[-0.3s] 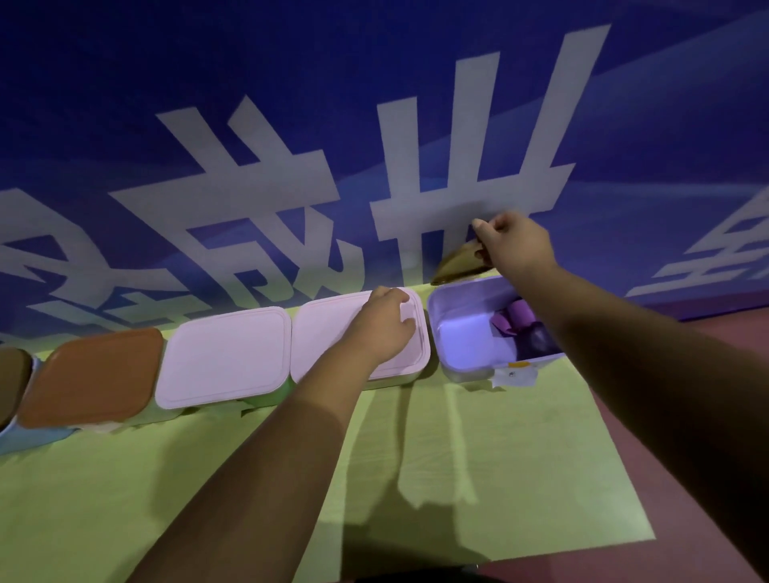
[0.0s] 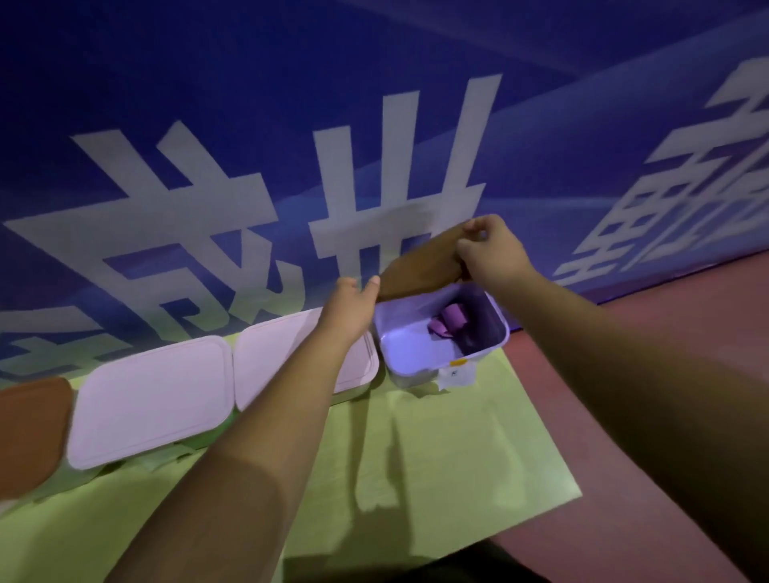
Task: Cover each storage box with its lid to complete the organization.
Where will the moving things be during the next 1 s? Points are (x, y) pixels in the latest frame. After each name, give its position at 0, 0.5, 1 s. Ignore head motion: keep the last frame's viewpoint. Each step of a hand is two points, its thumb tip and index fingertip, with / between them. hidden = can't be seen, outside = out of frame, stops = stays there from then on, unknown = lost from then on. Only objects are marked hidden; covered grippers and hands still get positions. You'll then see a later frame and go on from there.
brown box lid: (424, 264) (442, 303) (441, 319)
left hand: (375, 274)/(364, 289) (384, 320)/(384, 334) (381, 332)/(376, 342)
right hand: (469, 245)/(467, 233) (493, 275)/(495, 273) (493, 293)/(485, 298)

